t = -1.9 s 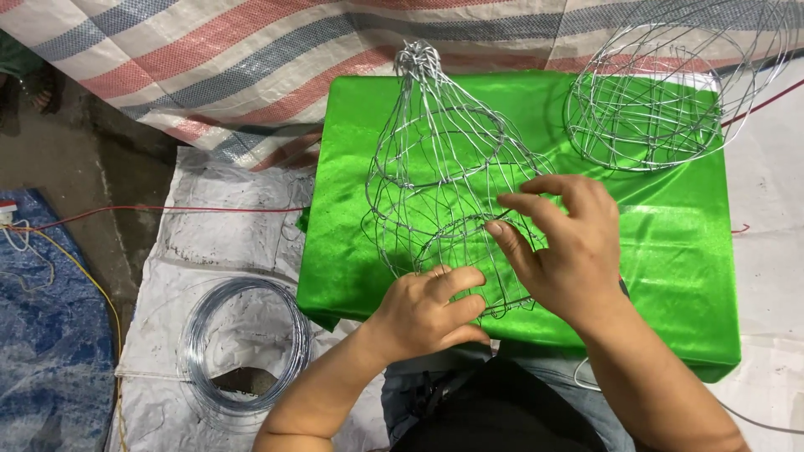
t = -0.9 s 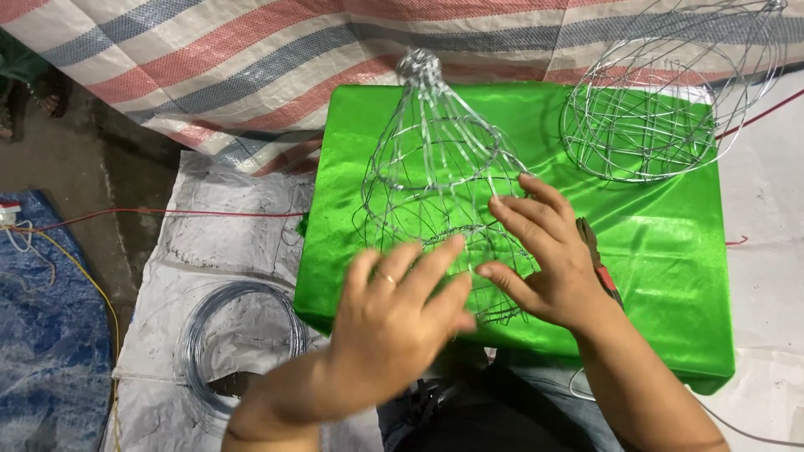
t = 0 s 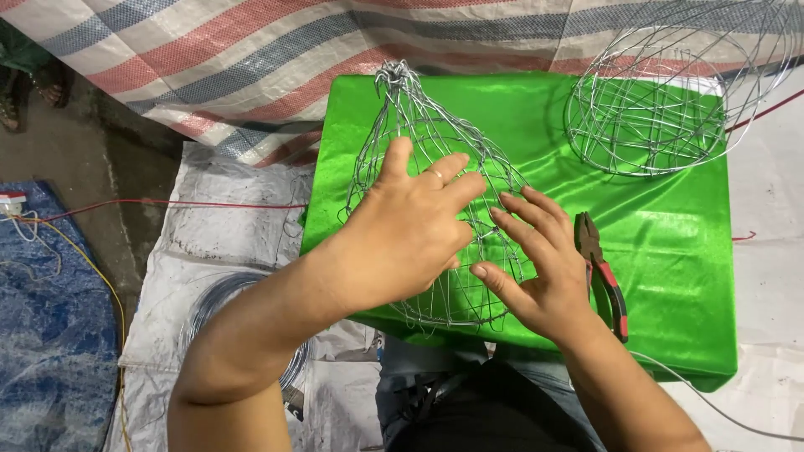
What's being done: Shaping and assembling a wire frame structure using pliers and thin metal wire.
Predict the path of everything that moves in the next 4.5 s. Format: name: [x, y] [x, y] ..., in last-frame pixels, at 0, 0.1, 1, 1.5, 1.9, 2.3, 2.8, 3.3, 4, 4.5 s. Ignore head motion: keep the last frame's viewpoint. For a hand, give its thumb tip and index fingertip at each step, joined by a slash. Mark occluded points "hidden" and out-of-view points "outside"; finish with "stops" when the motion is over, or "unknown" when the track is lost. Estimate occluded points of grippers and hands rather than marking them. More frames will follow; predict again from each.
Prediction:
teardrop-shaped wire cage: [436, 203] [434, 206] [441, 193] [434, 188] stops
left hand: [452, 254]/[448, 238] [454, 247]/[447, 230] [465, 220]/[449, 199] [453, 201]/[427, 184] [455, 206]/[426, 191] [451, 201]/[417, 189] [447, 194]/[413, 187] [449, 203]/[421, 192] [446, 198]/[438, 155] [496, 217]/[481, 210]
right hand: [472, 269]/[492, 214] [470, 273]/[491, 217] [506, 263]/[529, 230] [501, 270]/[518, 253] [509, 268]/[505, 251] [506, 271]/[524, 247] [512, 263]/[518, 238] [510, 266]/[498, 235] [507, 262]/[497, 229] [537, 266]/[564, 234]

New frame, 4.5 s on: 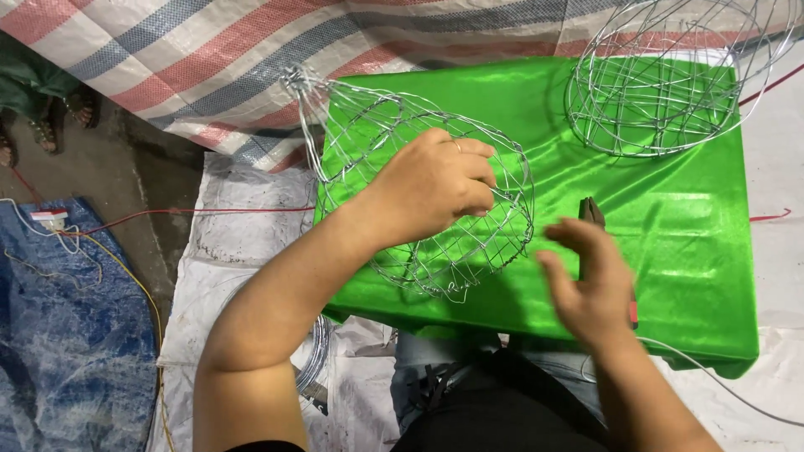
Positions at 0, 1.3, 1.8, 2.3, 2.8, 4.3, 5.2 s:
teardrop-shaped wire cage: [422, 182] [407, 196] [403, 200] [401, 201] [402, 202] [406, 207] [418, 193]
red and black pliers: [598, 251] [522, 289] [516, 292] [516, 293] [517, 293] [533, 301] [548, 308]
left hand: [490, 208]/[474, 202] [467, 217]/[465, 219] [473, 229]/[473, 227] [471, 228]/[471, 226] [471, 230]/[471, 226] [497, 238]/[488, 239] [509, 211]/[508, 228]
right hand: [540, 254]/[565, 220] [521, 320]/[519, 284] [510, 317]/[513, 280] [509, 319]/[513, 284] [509, 316]/[515, 278] [508, 330]/[524, 295] [527, 331]/[522, 308]

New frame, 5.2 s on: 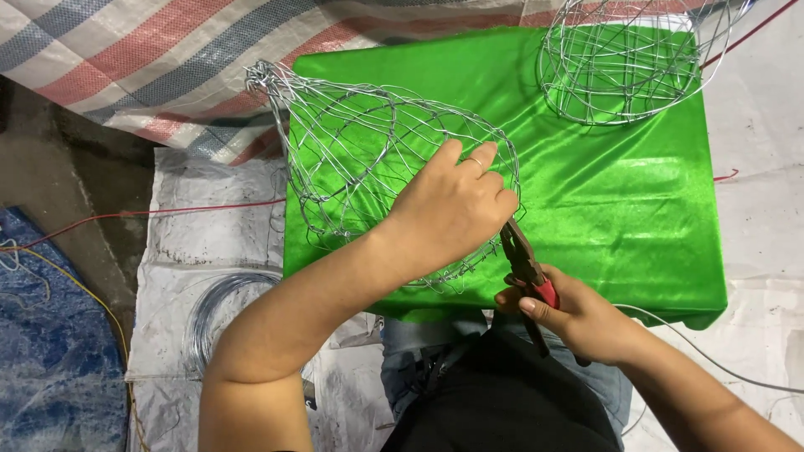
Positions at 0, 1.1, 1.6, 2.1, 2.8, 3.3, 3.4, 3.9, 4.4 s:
red and black pliers: [534, 280] [523, 286] [519, 281] [520, 283] [524, 279] [529, 282] [528, 281] [521, 280] [517, 280]
left hand: [490, 184]/[490, 202] [495, 206]/[489, 206] [490, 204]/[486, 206] [490, 204]/[486, 206] [495, 205]/[489, 204] [495, 199]/[489, 199] [495, 199]/[489, 199] [494, 199]/[488, 199] [489, 206]/[483, 204]
right hand: [512, 305]/[505, 283] [509, 302]/[501, 273] [508, 303]/[498, 271] [507, 300]/[499, 272] [493, 303]/[501, 287] [517, 304]/[506, 279] [512, 304]/[503, 279] [507, 297]/[500, 278] [501, 291]/[499, 281]

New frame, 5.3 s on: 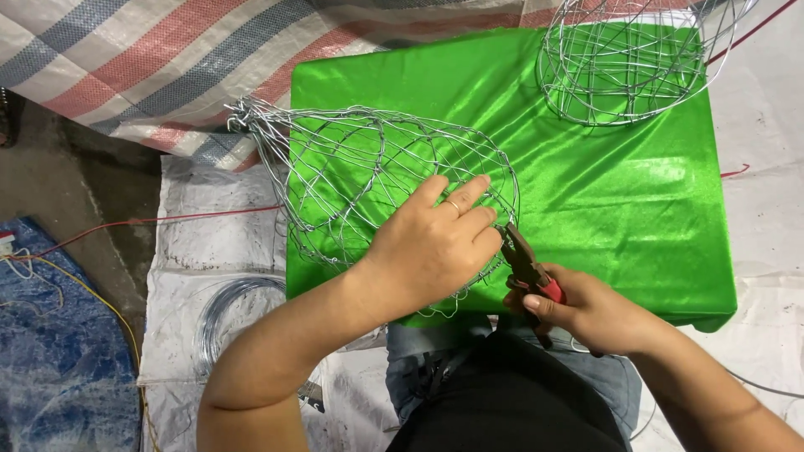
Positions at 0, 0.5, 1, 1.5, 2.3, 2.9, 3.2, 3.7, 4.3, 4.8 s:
red and black pliers: [536, 281] [538, 283] [539, 284] [541, 282] [583, 296] [529, 302] [510, 304] [500, 303] [502, 305] [526, 300]
left hand: [487, 234]/[480, 234] [490, 237]/[483, 240] [491, 240]/[484, 240] [494, 242]/[487, 244] [465, 236]/[453, 242] [450, 277]/[435, 274] [449, 280]/[436, 275] [449, 277]/[439, 272] [454, 279]/[443, 272] [465, 277]/[457, 271]
right hand: [531, 304]/[517, 294] [531, 305]/[518, 299] [520, 314]/[525, 307] [516, 317]/[527, 306] [573, 318]/[550, 301] [524, 328]/[519, 303] [502, 326]/[501, 313] [493, 325]/[492, 313] [484, 328]/[491, 312] [514, 327]/[528, 328]

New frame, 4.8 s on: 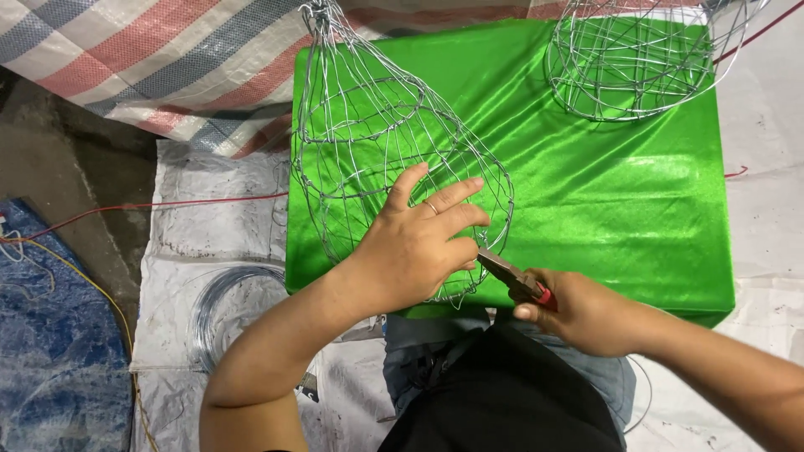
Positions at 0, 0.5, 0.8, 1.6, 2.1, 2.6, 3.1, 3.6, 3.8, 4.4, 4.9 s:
teardrop-shaped wire cage: [397, 169] [395, 177] [404, 190] [380, 171] [462, 134] [471, 123] [504, 125] [495, 137] [482, 141] [489, 143] [495, 144]
red and black pliers: [530, 288] [580, 280] [536, 285] [630, 253] [591, 260] [583, 263] [582, 272] [580, 277] [577, 276] [570, 282] [542, 298]
left hand: [474, 259]/[465, 252] [478, 293]/[447, 194] [442, 289]/[402, 243] [342, 241]/[260, 196] [476, 176]/[393, 149] [419, 169]/[395, 137] [484, 188]/[451, 159] [462, 191]/[440, 160] [443, 174]/[433, 161] [469, 178]/[461, 170] [488, 181]/[472, 176]
right hand: [517, 313]/[532, 315] [564, 302]/[543, 279] [518, 310]/[488, 260] [607, 260]/[597, 217] [568, 265]/[564, 230] [562, 267]/[555, 237] [563, 279]/[553, 244] [560, 287]/[548, 246] [557, 285]/[546, 245] [552, 290]/[540, 253] [523, 312]/[506, 262]

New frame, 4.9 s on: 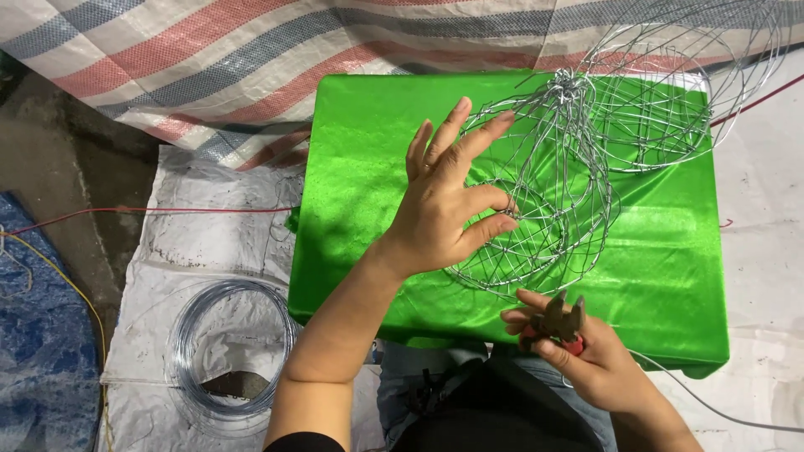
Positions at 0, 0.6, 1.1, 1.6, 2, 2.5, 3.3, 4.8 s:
teardrop-shaped wire cage: [530, 186] [535, 186] [542, 185] [545, 182] [575, 195] [592, 211] [590, 217] [603, 223]
red and black pliers: [559, 335] [589, 308] [596, 309] [571, 313] [624, 306] [630, 319] [626, 327] [630, 338]
left hand: [522, 220]/[505, 214] [535, 246]/[504, 217] [532, 216]/[518, 209] [537, 233]/[511, 213] [601, 258]/[572, 240] [628, 282]/[607, 259] [638, 286]/[610, 263] [631, 251]/[616, 274]
right hand: [539, 348]/[523, 297] [571, 322]/[549, 272] [582, 321]/[559, 277] [560, 332]/[540, 292] [610, 337]/[612, 296] [611, 339]/[623, 306] [603, 341]/[621, 314] [603, 349]/[617, 322]

